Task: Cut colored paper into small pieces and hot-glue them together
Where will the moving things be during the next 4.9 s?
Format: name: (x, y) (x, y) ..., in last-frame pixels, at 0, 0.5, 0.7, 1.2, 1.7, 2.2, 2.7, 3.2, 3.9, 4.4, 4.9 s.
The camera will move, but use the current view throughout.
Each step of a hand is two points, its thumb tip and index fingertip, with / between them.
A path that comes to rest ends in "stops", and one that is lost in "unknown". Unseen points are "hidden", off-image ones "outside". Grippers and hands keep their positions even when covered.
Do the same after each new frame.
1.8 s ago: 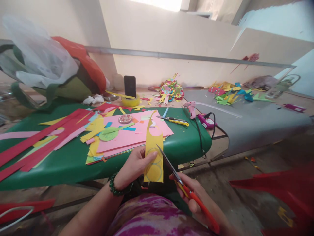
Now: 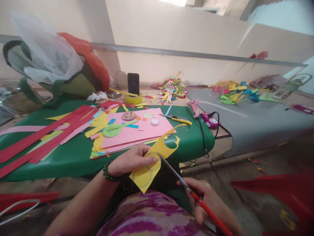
red-handled scissors: (186, 187) (187, 188) (187, 188) (187, 188) (188, 187) (187, 188) (188, 188) (184, 177) (181, 180) (185, 184) (186, 186)
yellow paper strip with traced circles: (155, 158) (154, 160) (154, 160) (156, 161) (159, 159) (157, 162) (158, 161) (160, 142) (153, 147) (153, 148) (152, 149)
left hand: (163, 160)/(153, 166) (163, 163)/(157, 169) (162, 167)/(155, 171) (162, 169)/(155, 172) (163, 165)/(158, 169) (160, 166)/(152, 168) (162, 165)/(153, 168) (164, 151)/(160, 152) (160, 148)/(155, 156) (162, 149)/(158, 155) (162, 151)/(159, 155)
right hand: (182, 217)/(176, 189) (184, 221)/(179, 194) (185, 229)/(180, 198) (186, 224)/(179, 196) (188, 223)/(181, 195) (183, 222)/(180, 195) (185, 221)/(179, 194) (189, 197)/(172, 173) (187, 203)/(171, 176) (193, 211)/(174, 180) (193, 214)/(175, 182)

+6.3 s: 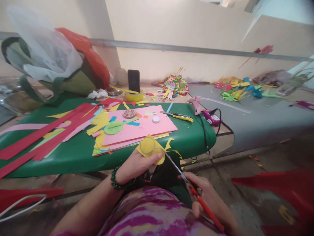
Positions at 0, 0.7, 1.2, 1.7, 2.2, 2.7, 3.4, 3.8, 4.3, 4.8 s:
red-handled scissors: (187, 182) (188, 183) (188, 184) (188, 184) (188, 184) (188, 183) (187, 182) (187, 183) (188, 175) (188, 174)
yellow paper strip with traced circles: (151, 146) (152, 146) (154, 145) (156, 144) (158, 146) (157, 145) (156, 143) (158, 145) (161, 142) (163, 140)
left hand: (163, 154)/(160, 155) (164, 155)/(160, 155) (166, 156)/(161, 159) (166, 155)/(159, 162) (166, 157)/(157, 165) (166, 156)/(160, 162) (162, 156)/(157, 160) (161, 154)/(161, 156) (161, 152)/(161, 153) (160, 147)/(158, 153)
right hand: (181, 210)/(177, 183) (182, 210)/(178, 185) (182, 209)/(182, 191) (182, 209)/(181, 189) (181, 210)/(180, 190) (181, 211)/(180, 187) (179, 209)/(179, 187) (184, 221)/(177, 184) (181, 204)/(177, 175) (182, 202)/(178, 175)

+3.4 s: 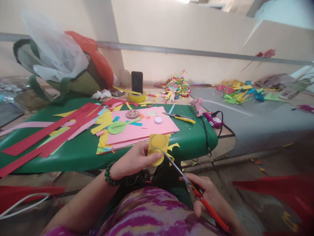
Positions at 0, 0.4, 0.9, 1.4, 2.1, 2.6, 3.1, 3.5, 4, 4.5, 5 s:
red-handled scissors: (189, 183) (189, 183) (190, 176) (190, 174) (189, 167) (191, 170) (191, 170) (190, 169) (189, 167) (190, 164) (189, 161)
yellow paper strip with traced circles: (159, 143) (161, 145) (165, 142) (166, 140) (169, 133) (172, 133) (171, 134) (170, 134) (170, 136) (173, 136) (176, 130)
left hand: (165, 156)/(160, 160) (164, 154)/(163, 156) (165, 152)/(164, 152) (164, 147)/(161, 153) (162, 139)/(160, 143) (165, 142)/(162, 144) (165, 143)/(161, 145) (165, 143)/(161, 144) (161, 142)/(158, 144) (165, 141)/(164, 144) (174, 132)/(163, 138)
right hand: (181, 209)/(180, 188) (186, 220)/(179, 184) (183, 204)/(178, 176) (184, 202)/(179, 175) (191, 192)/(177, 164) (194, 202)/(179, 165) (193, 198)/(179, 167) (195, 195)/(178, 167) (193, 196)/(178, 165) (187, 185)/(178, 162) (195, 183)/(177, 160)

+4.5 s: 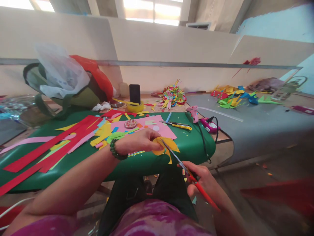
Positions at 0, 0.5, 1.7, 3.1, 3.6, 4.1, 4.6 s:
red-handled scissors: (188, 172) (187, 169) (185, 165) (177, 153) (177, 153) (174, 147) (172, 144)
yellow paper strip with traced circles: (169, 145) (171, 139) (166, 138) (159, 130) (159, 131) (156, 129) (155, 128)
left hand: (161, 150)/(161, 152) (169, 141)/(159, 147) (163, 139)/(157, 142) (155, 128)/(149, 133) (155, 129)/(150, 134) (152, 126)/(148, 129) (152, 123)/(149, 127)
right hand: (185, 194)/(177, 170) (193, 192)/(176, 168) (177, 182)/(175, 162) (171, 163)/(171, 157) (170, 163)/(171, 156) (170, 158)/(165, 145) (171, 157)/(165, 143)

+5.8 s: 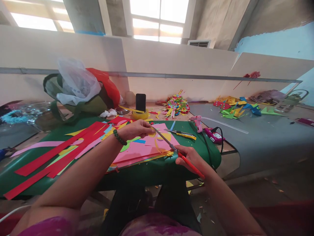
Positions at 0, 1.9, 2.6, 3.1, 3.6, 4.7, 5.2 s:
red-handled scissors: (177, 151) (200, 159) (210, 167) (202, 181) (194, 195) (190, 195) (191, 196)
yellow paper strip with traced circles: (162, 138) (162, 138) (154, 147) (167, 141) (171, 158) (169, 166) (169, 167)
small yellow paper circle: (151, 129) (134, 136) hidden hidden (136, 143) stops
left hand: (157, 134)/(154, 136) (140, 135)/(139, 135) (146, 147)/(144, 144) (164, 147)/(160, 146) (171, 162)/(167, 167) (173, 165)/(170, 171) (172, 166)/(168, 173)
right hand: (173, 160)/(170, 153) (205, 170)/(189, 159) (227, 188)/(199, 163) unknown

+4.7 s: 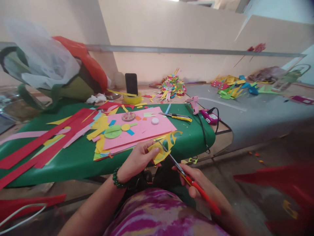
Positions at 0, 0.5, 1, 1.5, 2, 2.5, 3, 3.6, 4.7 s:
yellow paper strip with traced circles: (161, 149) (161, 150) (161, 155) (162, 157) (161, 156) (161, 157) (160, 159) stops
left hand: (166, 148)/(164, 154) (165, 149)/(162, 156) (165, 151)/(161, 157) (164, 153)/(159, 159) (164, 152)/(161, 159) (163, 153)/(159, 160) (163, 154)/(156, 160) (164, 154)/(160, 159) (161, 156)/(156, 160)
right hand: (195, 195)/(172, 175) (194, 198)/(172, 175) (195, 203)/(176, 179) (180, 199)/(177, 180) (188, 206)/(175, 179) (187, 201)/(175, 179) (180, 200)/(177, 182) (185, 200)/(174, 180) (180, 202)/(175, 181)

